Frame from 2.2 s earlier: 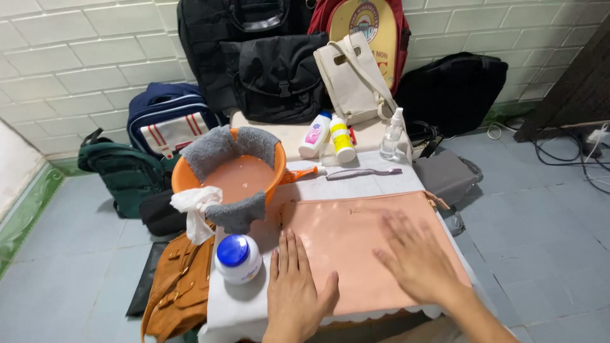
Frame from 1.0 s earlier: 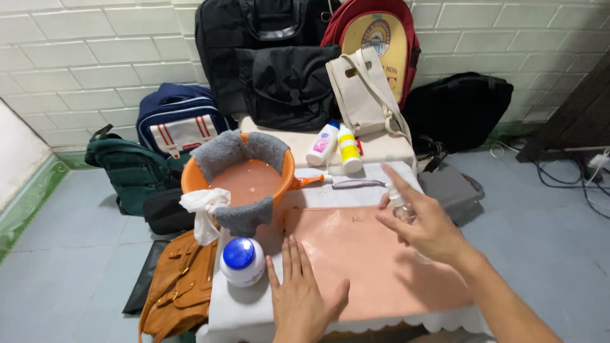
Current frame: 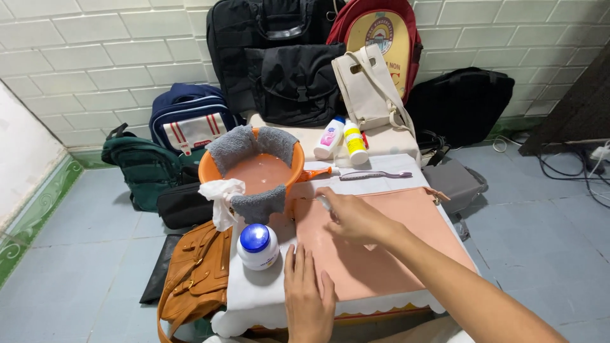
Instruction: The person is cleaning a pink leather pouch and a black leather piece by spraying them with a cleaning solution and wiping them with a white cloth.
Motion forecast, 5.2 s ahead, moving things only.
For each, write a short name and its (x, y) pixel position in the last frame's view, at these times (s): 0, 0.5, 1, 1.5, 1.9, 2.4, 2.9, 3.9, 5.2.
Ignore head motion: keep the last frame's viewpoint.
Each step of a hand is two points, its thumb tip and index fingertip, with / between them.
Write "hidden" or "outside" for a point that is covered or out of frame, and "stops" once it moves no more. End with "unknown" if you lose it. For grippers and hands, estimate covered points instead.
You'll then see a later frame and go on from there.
clear spray bottle: (330, 209) (326, 203) (409, 182) (458, 183) (478, 223) (412, 249) (357, 223) (403, 142) (405, 145)
left hand: (325, 278)/(311, 254) (329, 283)/(310, 258) (328, 281)/(310, 257) (329, 282)/(312, 257) (351, 306)/(303, 263) (336, 305)/(302, 269) (337, 305)/(301, 268) (344, 300)/(303, 271) (347, 296)/(307, 268)
right hand: (331, 227)/(317, 193) (326, 219)/(321, 190) (419, 202)/(405, 175) (461, 199)/(454, 173) (487, 239)/(474, 212) (417, 265)/(401, 234) (365, 240)/(347, 209) (388, 132)/(403, 126) (235, 167)/(232, 155)

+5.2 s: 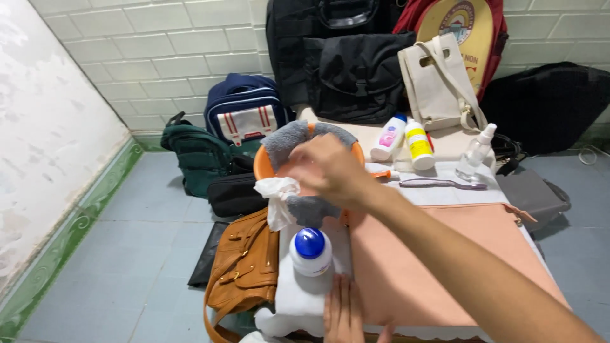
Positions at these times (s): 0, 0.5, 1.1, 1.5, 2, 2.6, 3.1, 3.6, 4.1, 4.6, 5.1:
white wiping cloth: (276, 189) (293, 169) (319, 162) (366, 192) (431, 283) (441, 303) (452, 340) (469, 257) (454, 228) (351, 244) (366, 283)
left hand: (396, 323)/(353, 286) (394, 319)/(361, 284) (392, 317)/(356, 287) (365, 296)/(340, 262) (415, 299)/(418, 294) (435, 301)/(440, 309) (440, 331)/(454, 334) (399, 328)/(365, 287) (400, 336)/(363, 288) (398, 337)/(364, 287) (389, 338)/(360, 289)
right hand: (294, 175)/(291, 161) (295, 156)/(290, 152) (320, 147)/(317, 145) (371, 155)/(363, 159) (455, 241)/(446, 248) (461, 299)/(461, 278) (470, 330)/(453, 278) (464, 272)/(456, 245) (443, 234)/(451, 217) (361, 259)/(352, 238) (380, 300)/(368, 276)

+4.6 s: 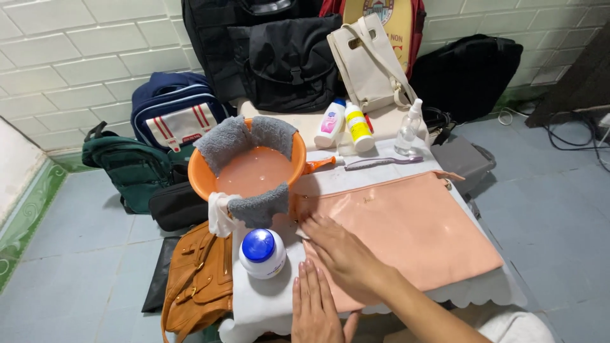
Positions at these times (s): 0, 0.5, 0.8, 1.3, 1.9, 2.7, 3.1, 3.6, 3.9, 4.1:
white wiping cloth: (304, 232) (323, 266) (425, 210) hidden hidden hidden hidden hidden (452, 251) (457, 252)
left hand: (360, 311)/(321, 271) (352, 313)/(317, 274) (363, 314)/(321, 270) (365, 310)/(320, 271) (349, 315)/(322, 271) (364, 311)/(321, 273) (331, 309)/(316, 272) (328, 301)/(301, 266) (342, 308)/(322, 265) (347, 306)/(320, 267)
right hand: (312, 246)/(303, 226) (334, 281)/(320, 261) (433, 229)/(424, 207) (365, 227)/(377, 205) (335, 302)/(337, 261) (373, 201)/(404, 182) (341, 337)/(337, 295) (315, 340)/(322, 290) (426, 284)/(446, 251) (387, 287)/(407, 253)

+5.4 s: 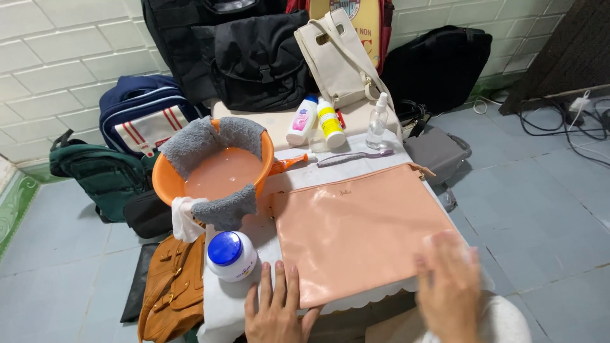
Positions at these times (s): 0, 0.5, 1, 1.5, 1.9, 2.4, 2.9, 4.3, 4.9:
white wiping cloth: (452, 249) hidden hidden hidden hidden hidden hidden hidden (406, 207)
right hand: (418, 263)/(428, 243) (331, 287)/(336, 252) (341, 229)/(361, 201) (345, 201)/(363, 184) (358, 188)/(379, 171) (344, 212)/(347, 191) (367, 178)/(389, 157) (355, 242)/(349, 214) (392, 244)/(403, 206)

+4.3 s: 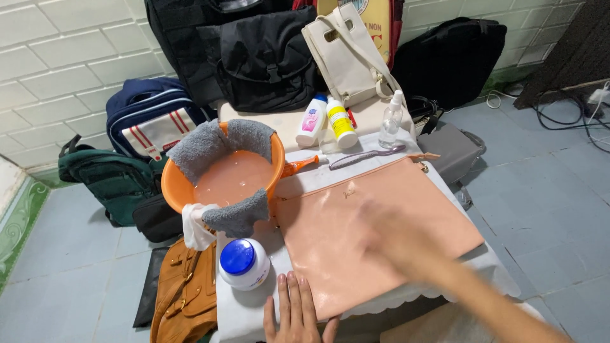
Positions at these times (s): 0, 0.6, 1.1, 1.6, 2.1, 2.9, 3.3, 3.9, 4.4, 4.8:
white wiping cloth: hidden (423, 212) (445, 221) (438, 230) (454, 224) (457, 228) (424, 175) (463, 228) (439, 237) (418, 199)
pink leather pouch: (373, 234) (370, 233) (362, 236) (362, 235) (365, 234) (359, 242) (355, 237) (359, 238) (376, 242) (375, 249)
left hand: (338, 314)/(303, 281) (337, 314)/(301, 282) (334, 311)/(298, 282) (334, 310)/(299, 281) (333, 313)/(299, 281) (461, 285)/(427, 233) (448, 273)/(419, 238) (438, 283)/(420, 235) (362, 326)/(320, 283) (354, 341)/(321, 289)
right hand: (369, 249)/(362, 220) (409, 251)/(419, 211) (434, 243)/(443, 218) (443, 247)/(434, 229) (454, 235)/(452, 231) (445, 263)/(435, 234) (413, 196)/(408, 175) (456, 255)/(458, 229) (402, 269)/(412, 240) (392, 222)/(400, 192)

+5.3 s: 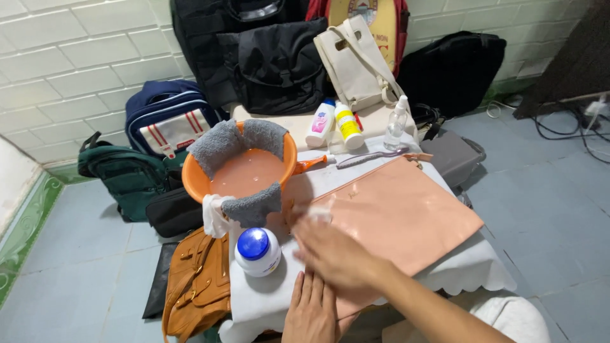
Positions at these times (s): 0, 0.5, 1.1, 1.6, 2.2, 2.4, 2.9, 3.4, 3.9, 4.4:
white wiping cloth: (315, 215) (450, 192) (444, 234) (386, 298) (462, 268) (460, 203) (379, 179) (343, 183) (372, 252) (356, 254)
left hand: (356, 312)/(328, 272) (357, 313)/(326, 269) (349, 316)/(327, 268) (325, 313)/(327, 269) (332, 315)/(334, 277) (335, 320)/(320, 289) (336, 304)/(332, 292) (333, 299)/(331, 290) stops
right hand: (300, 252)/(297, 229) (418, 212)/(429, 188) (430, 258)/(427, 237) (402, 304)/(398, 287) (481, 270)/(476, 260) (457, 219)/(454, 200) (371, 192)/(369, 178) (339, 198)/(336, 187) (392, 264)/(370, 249) (358, 283)/(355, 260)

